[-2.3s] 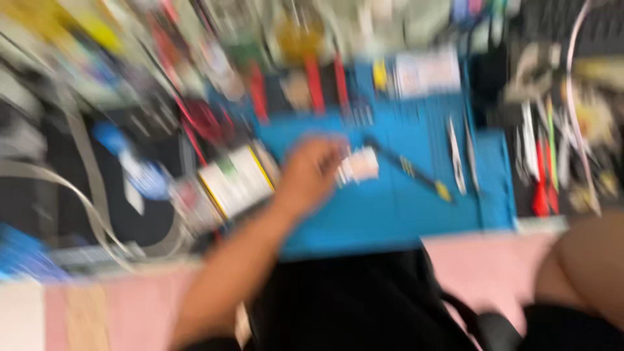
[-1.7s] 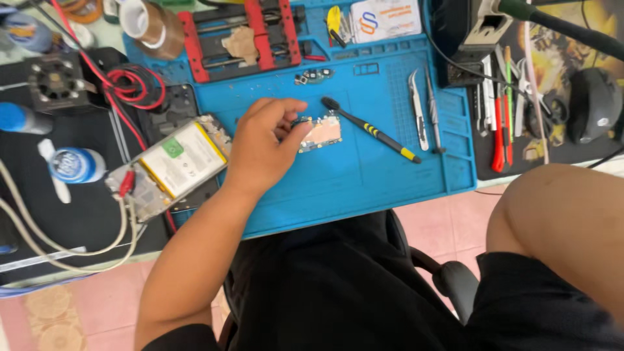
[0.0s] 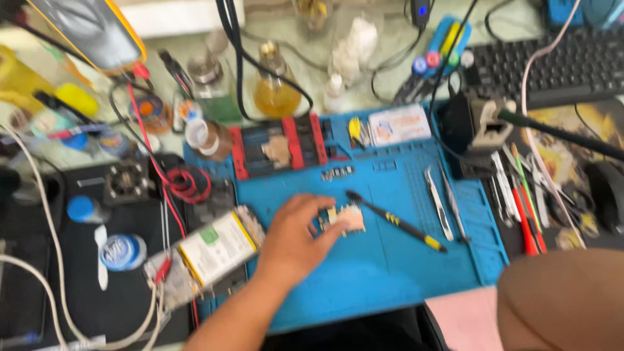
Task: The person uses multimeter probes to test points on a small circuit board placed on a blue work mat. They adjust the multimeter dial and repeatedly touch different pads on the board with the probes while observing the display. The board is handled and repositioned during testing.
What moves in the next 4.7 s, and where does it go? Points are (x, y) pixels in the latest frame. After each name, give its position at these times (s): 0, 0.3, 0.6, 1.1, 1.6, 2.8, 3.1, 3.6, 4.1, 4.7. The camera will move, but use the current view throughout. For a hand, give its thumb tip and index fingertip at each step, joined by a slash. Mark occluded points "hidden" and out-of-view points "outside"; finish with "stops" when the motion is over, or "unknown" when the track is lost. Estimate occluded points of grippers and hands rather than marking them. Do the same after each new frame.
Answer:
small circuit board with copper shield: (343, 219) (342, 217) (340, 219) (340, 220) (342, 221) (347, 171) (359, 172) (358, 196) (327, 224) (334, 224)
black and yellow toothbrush: (396, 221) (396, 221) (396, 221) (396, 221) (391, 214) hidden hidden hidden (410, 203) (410, 203)
left hand: (345, 224)/(333, 202) (347, 224)/(334, 201) (350, 230)/(334, 200) (341, 243)/(339, 195) (343, 240)/(341, 194) (323, 188)/(306, 148) (325, 195)/(324, 170) (338, 202)/(331, 181) outside (232, 332)/(232, 326)

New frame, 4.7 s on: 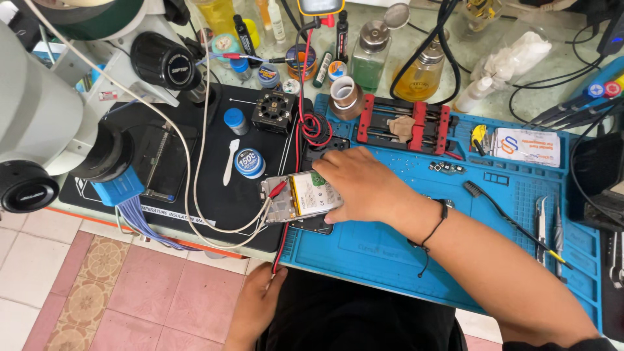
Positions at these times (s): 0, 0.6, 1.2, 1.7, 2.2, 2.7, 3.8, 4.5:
phone frame with battery: (304, 195) (288, 202) (272, 211) (278, 211) stops
red multimeter probe: (270, 280) (343, 289) (395, 314) (378, 284) (380, 334) outside (385, 284) (366, 221)
black multimeter probe: hidden hidden (393, 292) (368, 279) (379, 321) outside (424, 284) (482, 255)
left hand: (285, 271)/(284, 267) (342, 311)/(344, 287) (399, 340)/(387, 334) (387, 304)/(398, 308) (225, 213)/(269, 199) outside/(436, 266) (428, 296)/(434, 272) (381, 227)/(371, 214)
right hand: (334, 223)/(315, 166) (317, 231)/(302, 179) (295, 238)/(280, 189) (396, 158)/(358, 124) outside outside (445, 278)/(452, 253) (472, 249)/(472, 237)

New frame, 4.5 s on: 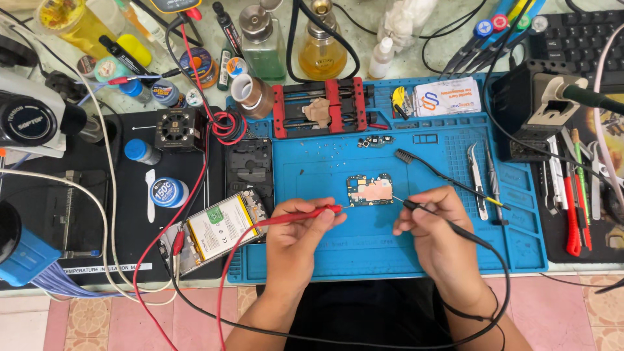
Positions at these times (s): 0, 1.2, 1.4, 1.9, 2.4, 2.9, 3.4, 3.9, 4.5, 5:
red multimeter probe: (310, 214) (312, 212) (315, 213) (318, 220) stops
black multimeter probe: (429, 214) (414, 228) (419, 232) (414, 233) stops
left hand: (326, 216)/(314, 205) (339, 209)/(312, 184) (339, 213)/(318, 191) (342, 217)/(333, 210) stops
right hand: (419, 210)/(417, 199) (394, 223)/(397, 213) (393, 222)/(400, 215) (388, 220)/(399, 212) stops

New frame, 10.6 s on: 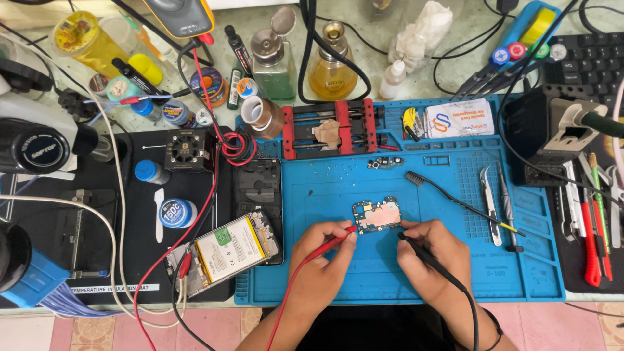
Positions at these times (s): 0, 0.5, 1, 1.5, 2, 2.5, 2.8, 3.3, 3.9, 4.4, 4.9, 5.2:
red multimeter probe: (329, 245) (329, 245) (328, 245) (329, 243) (336, 235) (339, 233) (342, 232) (345, 234) (349, 226) stops
black multimeter probe: (423, 254) (425, 256) (424, 254) (423, 252) (423, 224) (419, 220) stops
yellow and grey multimeter with dial: (181, 17) (181, 17) (181, 17) (181, 17) (181, 17) (181, 17) outside outside outside outside outside outside
left hand: (354, 237)/(345, 234) (353, 238)/(346, 234) (354, 239)/(345, 234) (354, 236)/(345, 231) (359, 229)/(350, 226) (361, 226)/(352, 224) (362, 226)/(353, 223) (366, 228)/(357, 224) (375, 210)/(362, 210) (378, 205)/(365, 206) (376, 208)/(365, 209) (375, 212)/(365, 210)
right hand: (402, 243)/(411, 235) (402, 245)/(412, 237) (401, 243)/(411, 237) (400, 240)/(408, 231) (431, 215)/(415, 186) (275, 139)/(280, 121) (181, 23)/outside (175, 13)/(200, 6) (177, 1)/(205, 7) outside/(202, 7) outside outside

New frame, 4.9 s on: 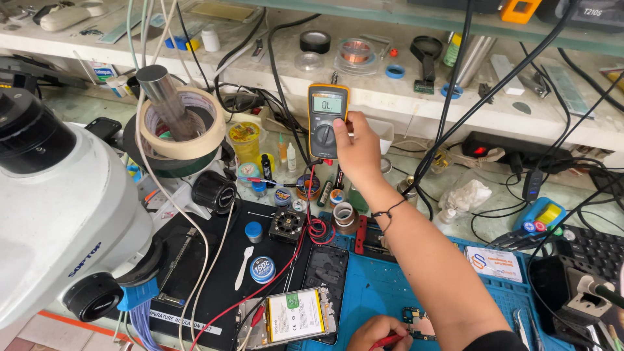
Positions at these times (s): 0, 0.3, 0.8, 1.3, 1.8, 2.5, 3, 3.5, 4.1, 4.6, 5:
red multimeter probe: (387, 341) (387, 340) (387, 341) (386, 342) (388, 343) (387, 343) (389, 345) (388, 350) outside outside outside
left hand: (415, 331)/(404, 328) (412, 335)/(403, 330) (410, 337)/(402, 334) (410, 340)/(401, 336) (409, 342)/(402, 338) (408, 343)/(401, 338) (409, 345)/(402, 340) (408, 349)/(402, 345) outside/(395, 350) outside outside/(389, 348)
right hand: (337, 122)/(342, 121) (336, 119)/(340, 121) (335, 119)/(341, 121) (328, 127)/(346, 118) (318, 140)/(335, 138) (316, 144)/(331, 136) (326, 131)/(341, 133) (357, 212)/(367, 200) outside outside outside

